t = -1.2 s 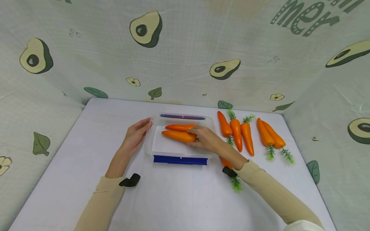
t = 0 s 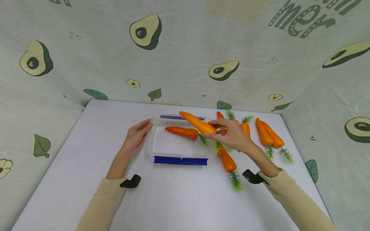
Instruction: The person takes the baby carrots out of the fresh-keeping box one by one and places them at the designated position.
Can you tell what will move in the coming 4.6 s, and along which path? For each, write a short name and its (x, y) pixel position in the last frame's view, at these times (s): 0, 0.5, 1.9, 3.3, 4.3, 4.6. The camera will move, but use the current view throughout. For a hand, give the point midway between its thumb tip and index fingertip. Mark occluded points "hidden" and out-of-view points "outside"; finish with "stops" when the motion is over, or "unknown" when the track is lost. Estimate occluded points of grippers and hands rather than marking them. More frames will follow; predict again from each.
light orange carrot with green leaves: (201, 125) (222, 128) (239, 152) (234, 160) stops
right hand: (208, 132) (231, 134) (248, 158) (242, 165) (243, 151) (240, 144)

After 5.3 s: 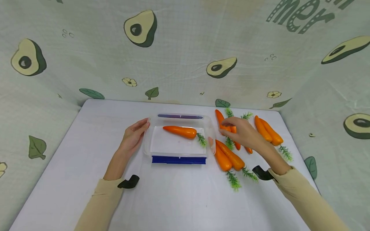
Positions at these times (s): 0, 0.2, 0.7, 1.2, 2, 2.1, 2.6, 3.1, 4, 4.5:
deep orange carrot with green leaves: (183, 132) (183, 132) (183, 132) (183, 132) (182, 132) (182, 133) (184, 134) (183, 134) (189, 128) (197, 122)
right hand: (222, 130) (217, 128) (204, 129) (193, 132) (188, 135) (188, 136) (189, 136) (188, 138) (194, 132) (201, 127)

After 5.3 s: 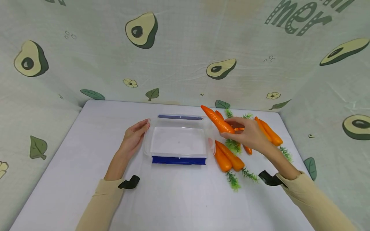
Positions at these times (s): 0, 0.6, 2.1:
deep orange carrot with green leaves: (220, 123) (236, 136) (249, 160)
right hand: (225, 129) (242, 141) (256, 165)

